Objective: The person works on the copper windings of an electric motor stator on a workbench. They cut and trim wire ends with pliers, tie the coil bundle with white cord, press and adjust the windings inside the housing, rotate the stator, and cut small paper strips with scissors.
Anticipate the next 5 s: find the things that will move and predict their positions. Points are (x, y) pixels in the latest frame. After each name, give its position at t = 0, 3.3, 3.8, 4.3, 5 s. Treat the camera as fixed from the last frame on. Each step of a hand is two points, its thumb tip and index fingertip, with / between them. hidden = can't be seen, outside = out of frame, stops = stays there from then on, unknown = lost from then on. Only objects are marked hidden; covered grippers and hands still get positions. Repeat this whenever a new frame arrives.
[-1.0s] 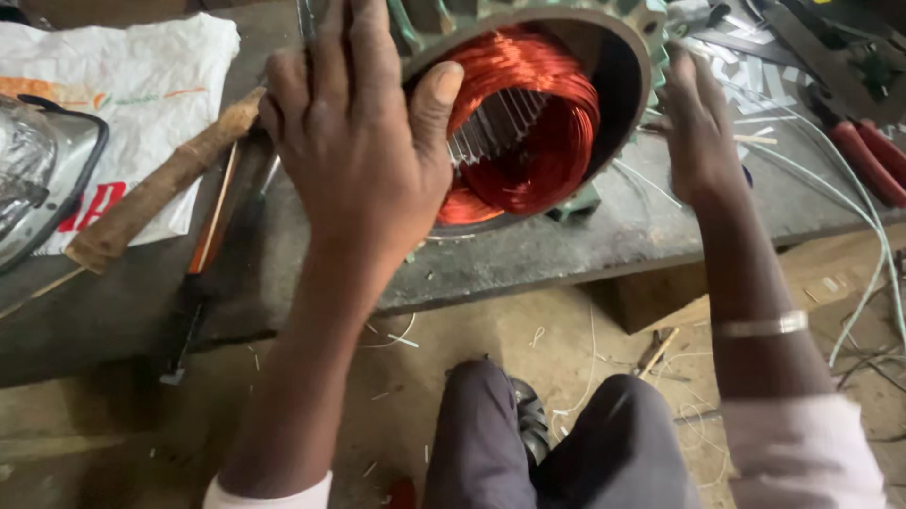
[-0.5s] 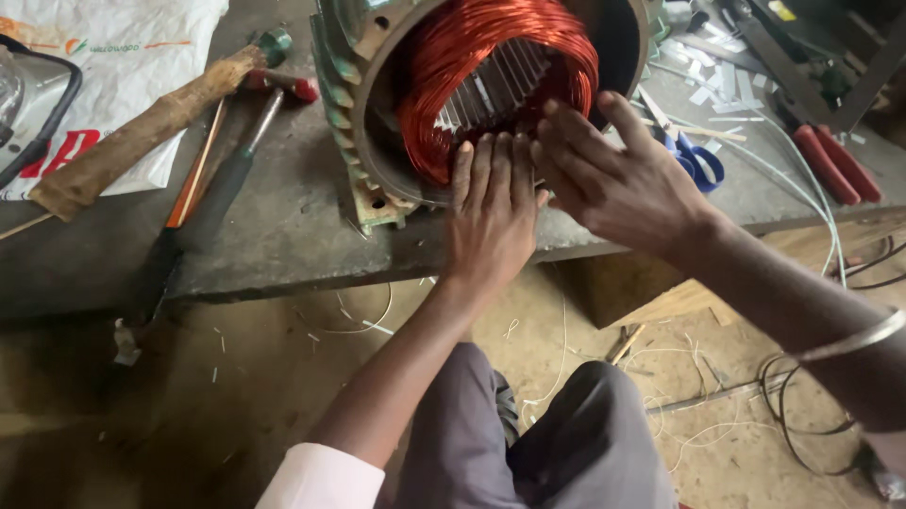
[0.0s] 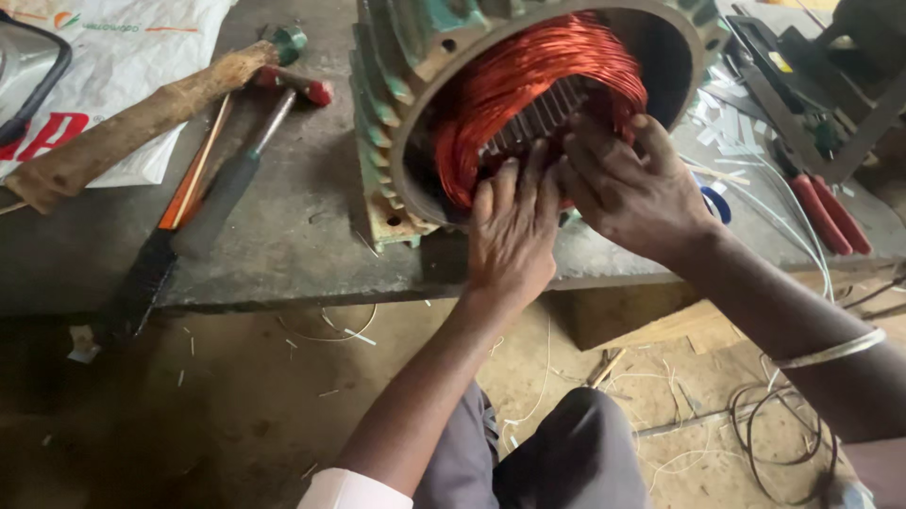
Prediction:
green motor stator with copper windings: (531, 92) (531, 92) (531, 92) (531, 92) (559, 100)
right hand: (584, 180)/(571, 155) (519, 223)/(528, 164) (522, 223)/(549, 154) (608, 259)/(655, 193) (569, 119)/(631, 18)

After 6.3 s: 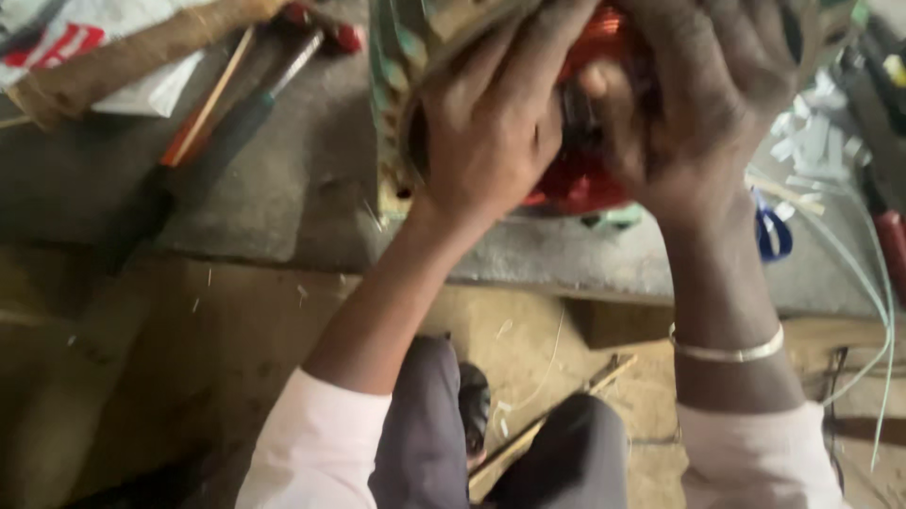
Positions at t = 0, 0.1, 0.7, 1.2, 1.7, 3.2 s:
green motor stator with copper windings: (587, 85) (579, 93) (532, 95) (539, 68) (545, 70) (537, 75)
left hand: (531, 69)/(565, 4) (530, 65)/outside (455, 210)/(450, 161) (428, 137)/(475, 111) (442, 141)/(486, 114) (463, 148)/(494, 126)
right hand: (592, 80)/(632, 8) (586, 69)/(630, 5) (664, 217)/(643, 179) (694, 176)/(607, 118) (657, 153)/(593, 123) (631, 111)/(591, 99)

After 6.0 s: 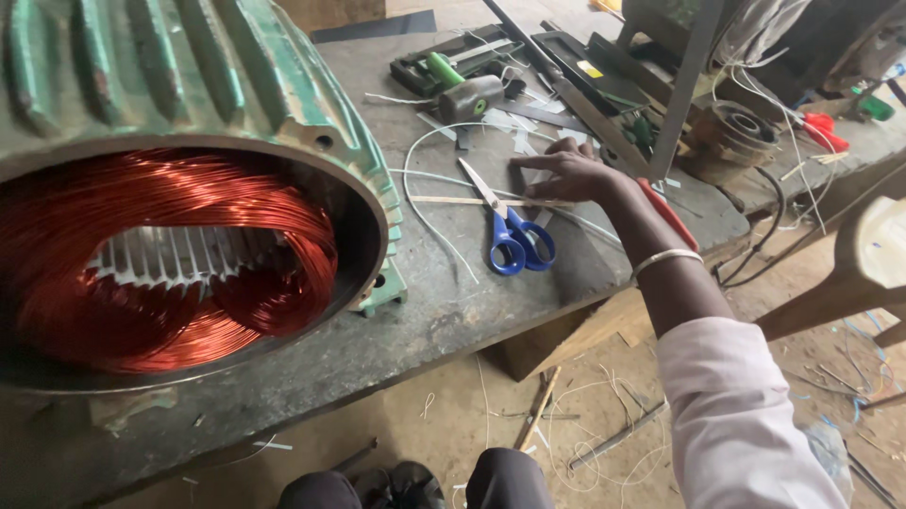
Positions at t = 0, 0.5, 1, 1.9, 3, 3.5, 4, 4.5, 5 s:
small white paper strip: hidden (534, 177) (566, 149) outside outside outside outside outside outside
small white paper strip: hidden hidden hidden hidden hidden hidden (541, 224) (551, 332) outside
right hand: (527, 200)/(510, 163) (527, 186)/(538, 155) (546, 162)/(551, 146) outside outside (490, 358)/(506, 322) (496, 291)/(517, 229) (558, 366)/(538, 354) outside

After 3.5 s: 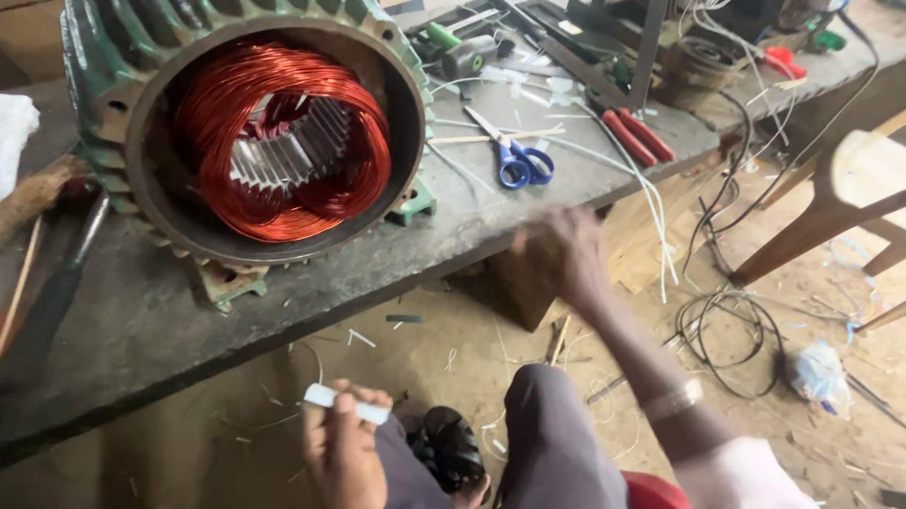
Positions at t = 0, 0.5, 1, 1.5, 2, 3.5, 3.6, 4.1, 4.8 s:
small white paper strip: (347, 404) (327, 451) (332, 439) (400, 444) (401, 438) hidden hidden hidden hidden
small white paper strip: hidden (541, 150) (558, 222) (447, 419) (456, 414) hidden hidden hidden hidden
left hand: (352, 404)/(356, 389) (356, 447)/(351, 434) (373, 427)/(366, 418) (449, 433)/(447, 412) (442, 411)/(442, 409) (338, 416)/(340, 414) (336, 424)/(337, 422) unknown
right hand: (509, 251)/(520, 220) (508, 213)/(520, 159) (566, 251)/(549, 239) (459, 414)/(468, 424) (455, 432)/(454, 408) (541, 129)/(538, 93) (546, 132)/(541, 104) (534, 194)/(560, 172) (573, 191)/(569, 153)

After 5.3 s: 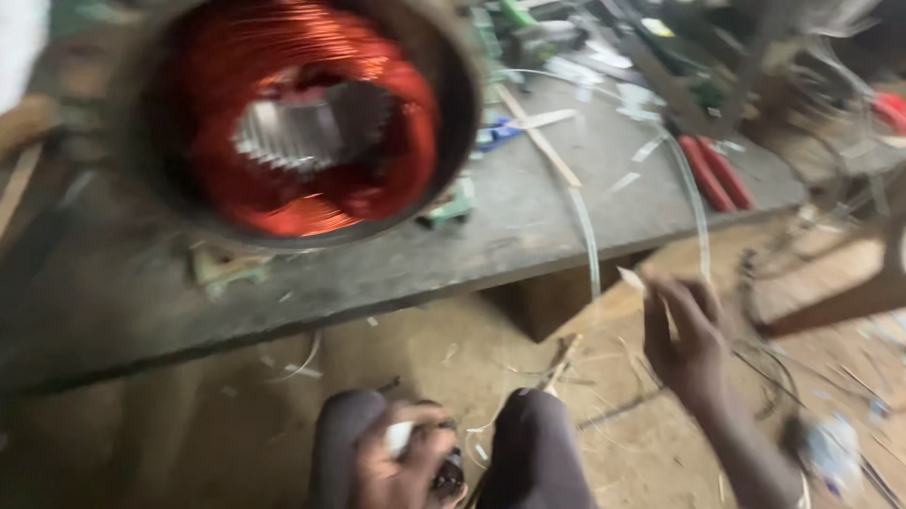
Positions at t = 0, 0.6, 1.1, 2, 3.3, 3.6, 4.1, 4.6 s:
small white paper strip: (398, 437) (424, 473) (395, 472) (389, 454) (271, 454) (338, 434) (437, 431) (380, 426)
small white paper strip: (631, 279) (483, 453) (449, 450) (451, 451) hidden hidden hidden hidden
small white paper strip: hidden hidden hidden hidden (595, 193) (608, 249) (503, 403) (453, 423)
left hand: (451, 455)/(442, 431) (480, 477)/(476, 453) (448, 465)/(448, 448) (426, 442)/(427, 441) (332, 416)/(333, 413) (382, 425)/(378, 419) (486, 442)/(486, 401) (439, 420)/(441, 410)
right hand: (656, 294)/(650, 279) (495, 448)/(467, 455) (456, 479)/(458, 442) (458, 464)/(464, 458) (615, 263)/(605, 206) (637, 266)/(631, 256) (511, 392)/(496, 339) (460, 450)/(463, 409)

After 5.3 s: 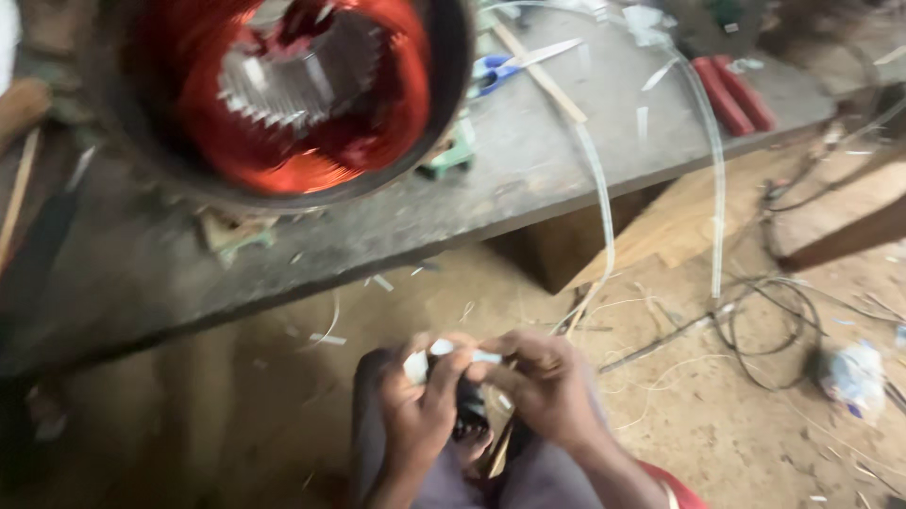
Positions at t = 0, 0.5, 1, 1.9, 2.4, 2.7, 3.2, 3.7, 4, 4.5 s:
long white cord: (595, 14) (595, 14) (595, 14) (595, 14) (595, 14) (595, 14) (595, 14) outside outside outside
thin wooden stick: (538, 73) (538, 73) (538, 73) (537, 55) (547, 58) stops
small white paper strip: (416, 368) (438, 330) (516, 186) (563, 61) stops
small white paper strip: (486, 358) (489, 334) hidden hidden hidden hidden hidden hidden hidden hidden
bunch of white paper strips: (647, 25) (647, 25) (646, 18) (629, 84) (626, 131) (638, 157) (617, 136) (615, 162) (637, 168) (729, 62)
left hand: (459, 348)/(461, 349) (476, 313)/(473, 315) (532, 181)/(527, 181) (606, 194)/(590, 138) (548, 244)/(546, 202) (520, 308)/(518, 268) (619, 235)/(642, 171) (544, 130)/(537, 124) (613, 202)/(601, 136) (681, 186)/(649, 94)
right hand: (476, 371)/(479, 356) (482, 347)/(521, 344) (647, 30)/(650, 22) (607, 129)/(621, 102) (656, 195)/(637, 137) (660, 178)/(652, 159) (620, 188)/(628, 126) (624, 189)/(625, 135) (650, 179)/(636, 148) (722, 69)/(702, 61)

